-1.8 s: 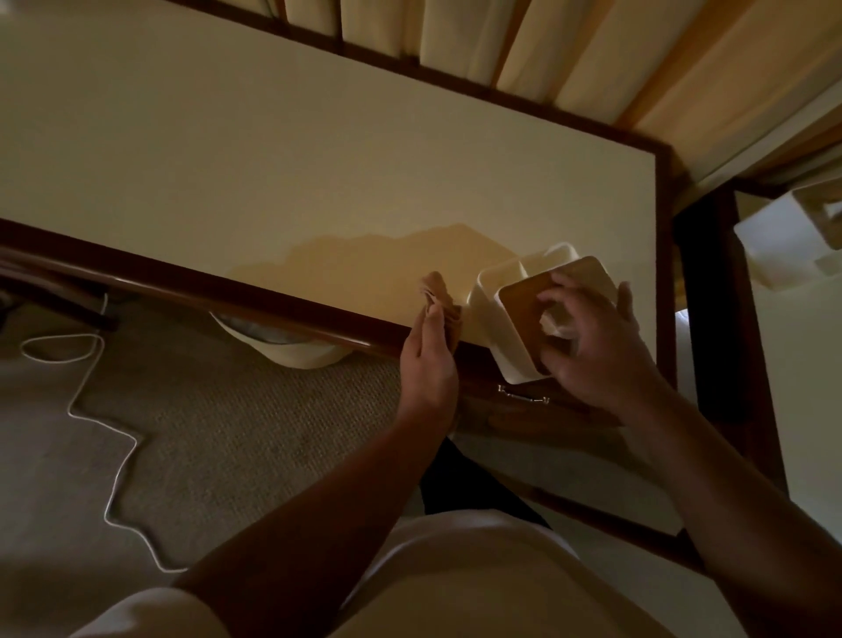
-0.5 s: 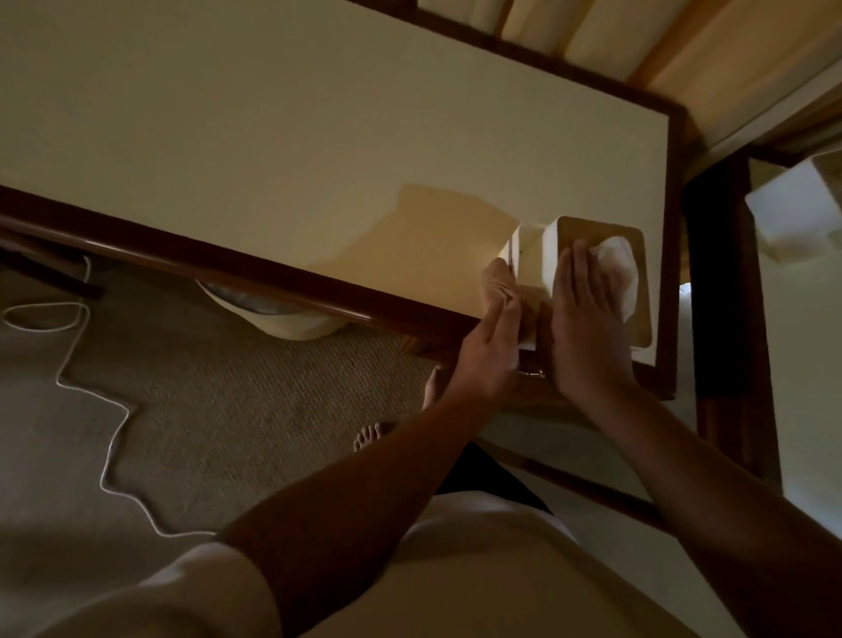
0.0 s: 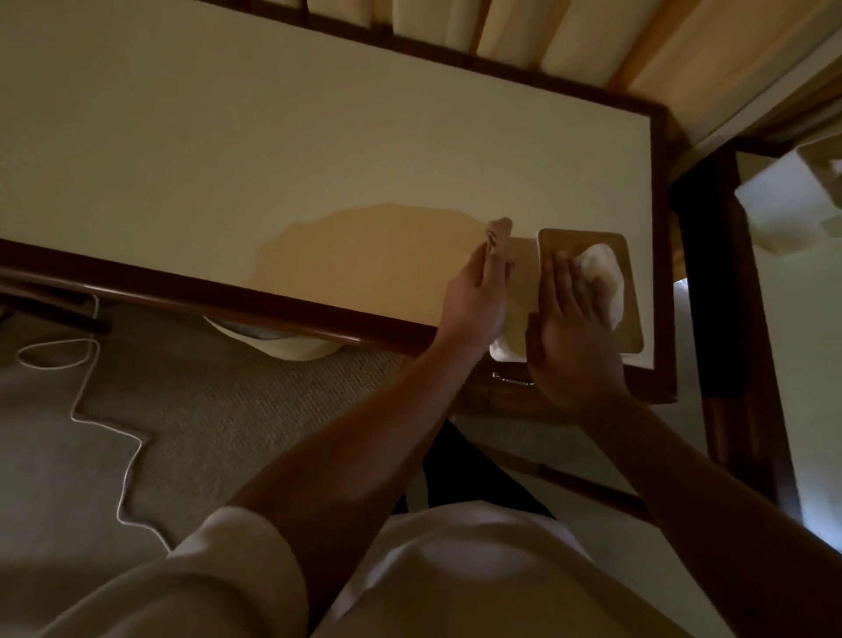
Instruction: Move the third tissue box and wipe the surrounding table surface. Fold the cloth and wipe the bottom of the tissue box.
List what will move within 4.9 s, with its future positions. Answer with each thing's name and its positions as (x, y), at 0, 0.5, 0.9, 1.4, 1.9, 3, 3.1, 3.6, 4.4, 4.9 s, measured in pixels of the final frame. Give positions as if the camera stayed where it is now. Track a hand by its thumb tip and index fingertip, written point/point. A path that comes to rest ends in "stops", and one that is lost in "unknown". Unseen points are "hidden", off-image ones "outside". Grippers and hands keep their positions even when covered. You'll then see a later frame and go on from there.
white tissue box with wooden lid: (572, 292) (570, 291) (542, 267) (522, 255) stops
small brown cloth: (497, 239) (501, 247) (435, 306) (466, 302) (485, 313) (382, 218) (357, 196) (313, 261) (315, 248) (307, 265)
left hand: (499, 248)/(514, 269) (478, 245)/(495, 280) (425, 260)/(431, 295) (477, 316)/(470, 301) (490, 290)/(509, 308) (345, 182)/(349, 182) (320, 156)/(323, 154) (267, 292)/(271, 283) (278, 231)/(287, 231) (291, 297)/(287, 289)
right hand: (534, 316)/(552, 262) (529, 317)/(548, 258) (516, 337)/(524, 250) (516, 317)/(515, 243) (498, 316)/(502, 280) (427, 215)/(422, 201) (406, 195)/(403, 181) (345, 311)/(342, 303) (353, 244)/(366, 241) (322, 304)/(324, 291)

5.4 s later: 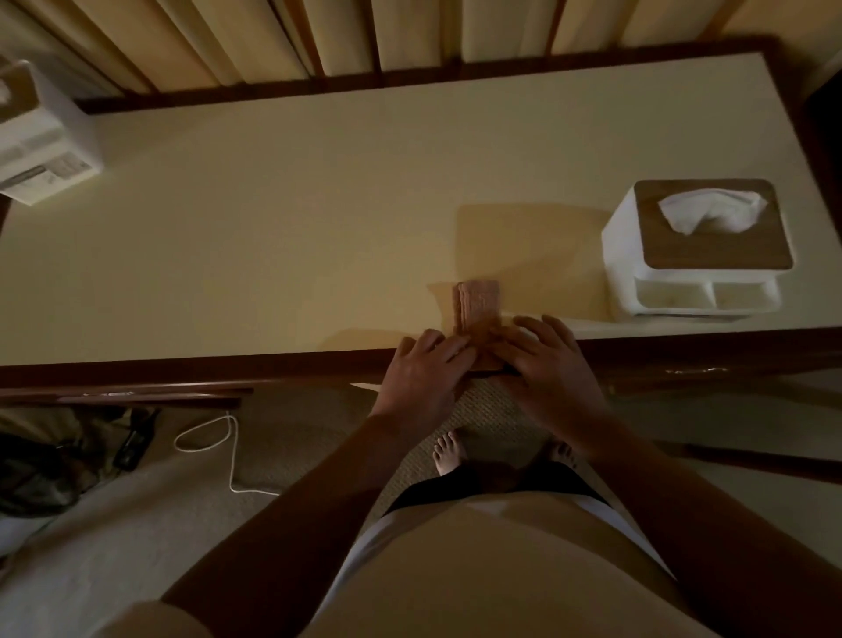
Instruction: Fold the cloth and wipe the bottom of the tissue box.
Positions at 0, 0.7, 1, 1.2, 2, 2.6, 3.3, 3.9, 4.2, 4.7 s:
white tissue box with wooden lid: (700, 245) (700, 245) (700, 245) (700, 245) (700, 245) (700, 245) (685, 236) (672, 242) stops
small brown cloth: (479, 318) (481, 306) (478, 303) (480, 314) (625, 352) (702, 320) (692, 285) (684, 295) (684, 294) (672, 294)
left hand: (457, 383)/(467, 354) (462, 301)/(469, 294) (464, 291)/(462, 295) (460, 305)/(464, 305) (625, 318)/(618, 328) (688, 321)/(696, 305) (685, 298)/(682, 276) (690, 322)/(674, 306) (683, 310)/(679, 290) (677, 346)/(649, 307)
right hand: (496, 367)/(491, 341) (493, 289)/(498, 287) (493, 287)/(496, 289) (497, 303)/(495, 313) (655, 337)/(650, 323) (747, 321)/(733, 297) (696, 227)/(653, 207) (682, 224)/(649, 207) stops

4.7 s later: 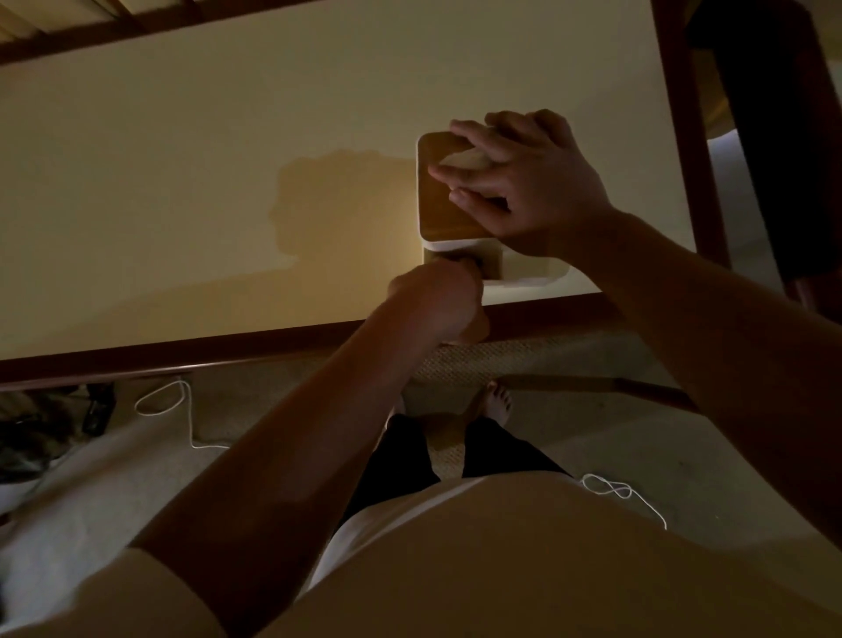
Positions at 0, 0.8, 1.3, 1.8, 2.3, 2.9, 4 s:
small brown cloth: (479, 263) (485, 264) (469, 304) (479, 260) (489, 256) (479, 260) (477, 265)
left hand: (474, 321)/(465, 276) (488, 302)/(497, 252) (447, 324)/(463, 286) (473, 270)/(473, 257) (476, 279)/(482, 282) (479, 266)/(472, 274) (468, 277)/(478, 254)

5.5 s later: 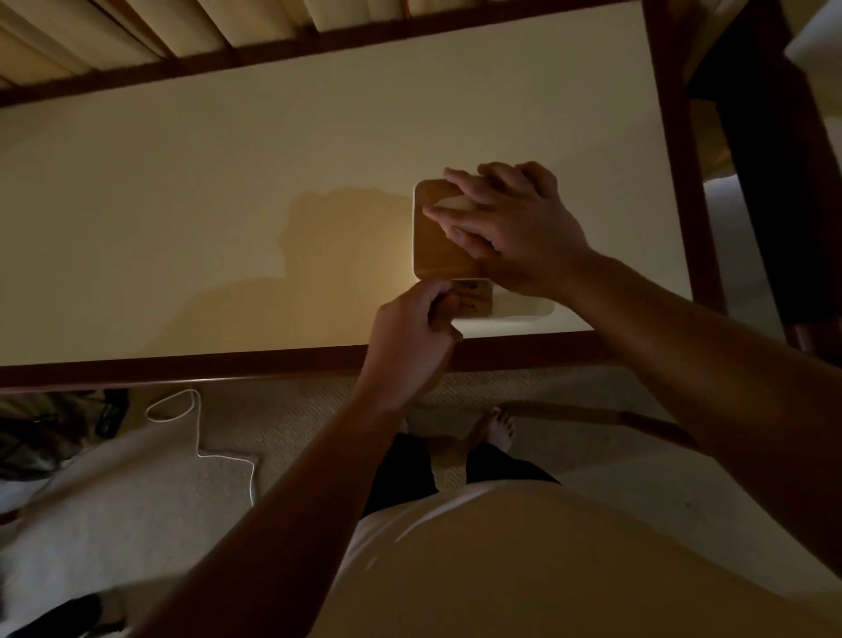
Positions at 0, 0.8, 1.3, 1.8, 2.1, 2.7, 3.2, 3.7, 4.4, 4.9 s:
small brown cloth: (470, 299) (510, 311) (516, 316) (508, 310) (522, 319) (516, 317) (484, 319) (358, 294) (273, 280) (267, 278)
left hand: (449, 301)/(462, 296) (531, 335)/(509, 311) (522, 354)/(516, 305) (520, 356)/(519, 338) (511, 349)/(527, 303) (516, 355)/(516, 339) (474, 335)/(485, 315) (317, 274)/(352, 282) (227, 285)/(237, 244) (221, 275)/(226, 275)
right hand: (453, 227)/(432, 206) (457, 238)/(428, 213) (452, 233)/(428, 210) (451, 233)/(427, 211) (451, 235)/(428, 212) (450, 232)/(426, 213) (448, 241)/(429, 200) (339, 306)/(351, 262) (253, 267)/(253, 268) (251, 270)/(250, 257)

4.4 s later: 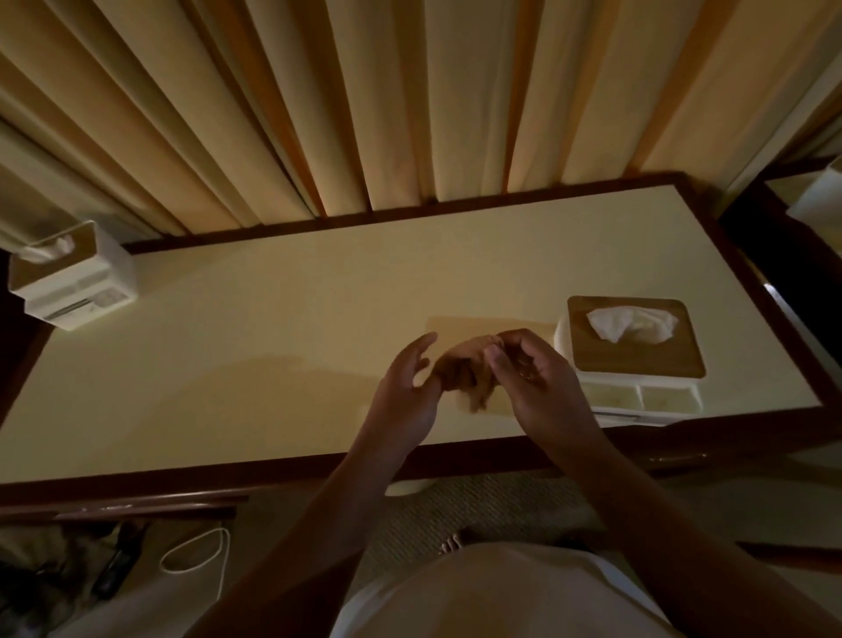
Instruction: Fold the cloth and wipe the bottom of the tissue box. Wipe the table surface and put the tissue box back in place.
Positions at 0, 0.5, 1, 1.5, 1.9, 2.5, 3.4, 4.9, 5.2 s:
white tissue box with wooden lid: (631, 355) (631, 355) (631, 355) (631, 355) (633, 346) (623, 348) (611, 348) (623, 351) (623, 351)
small brown cloth: (468, 368) (456, 369) (445, 405) (463, 375) (458, 381) (458, 381) (518, 307) (606, 283) (632, 253)
left hand: (443, 370)/(446, 338) (434, 363)/(444, 361) (433, 444)/(437, 418) (486, 417)/(474, 370) (573, 334)/(565, 312) (570, 320)/(551, 298) (550, 316)/(540, 284) (614, 282)/(621, 259) (640, 243)/(641, 222)
right hand: (491, 349)/(485, 351) (464, 358)/(464, 346) (466, 446)/(462, 417) (484, 422)/(480, 370) (620, 358)/(625, 350) (643, 349)/(651, 319) (630, 339)/(642, 301) (641, 287)/(648, 276) (662, 276)/(689, 259)

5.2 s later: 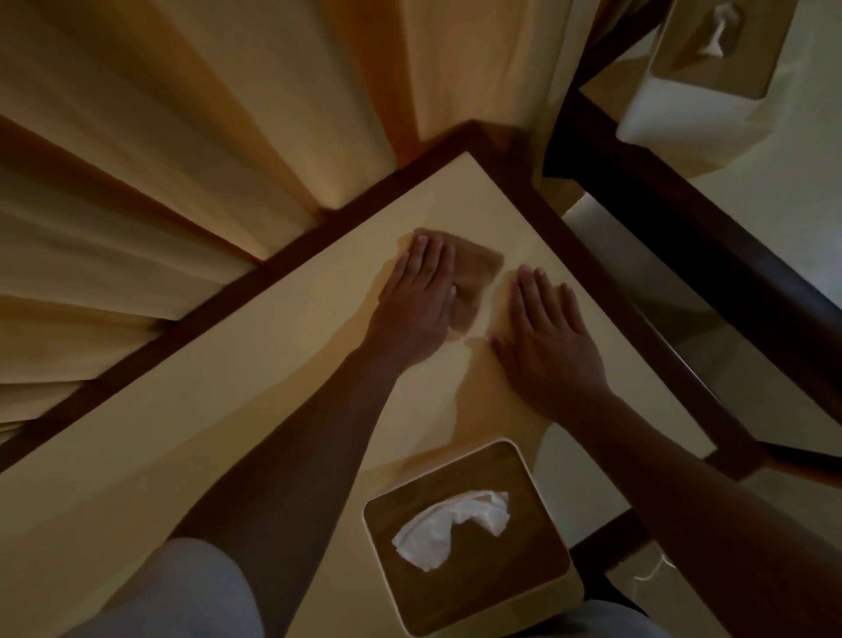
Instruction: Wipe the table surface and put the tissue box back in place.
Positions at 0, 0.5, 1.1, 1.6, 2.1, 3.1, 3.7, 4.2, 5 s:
white tissue box with wooden lid: (468, 542) (468, 542) (468, 542) (468, 542) (468, 542) (471, 496) (468, 250) (461, 199) (447, 258)
small brown cloth: (455, 276) (422, 211) (458, 243) (423, 374) (322, 515) (358, 569) (358, 569) (358, 569) (362, 587)
left hand: (452, 287)/(444, 243) (460, 226)/(438, 187) (496, 269)/(486, 223) (436, 423)/(444, 379) (352, 577)/(325, 507) (423, 523)/(413, 511) (419, 236)/(414, 241) (407, 173)/(405, 174) (355, 615)/(341, 553)
right hand: (493, 334)/(519, 279) (518, 324)/(547, 271) (530, 327)/(550, 273) (524, 353)/(508, 321) (505, 563)/(487, 509) (507, 534)/(518, 467) (505, 281)/(521, 229) (486, 245)/(501, 193) (457, 551)/(470, 467)

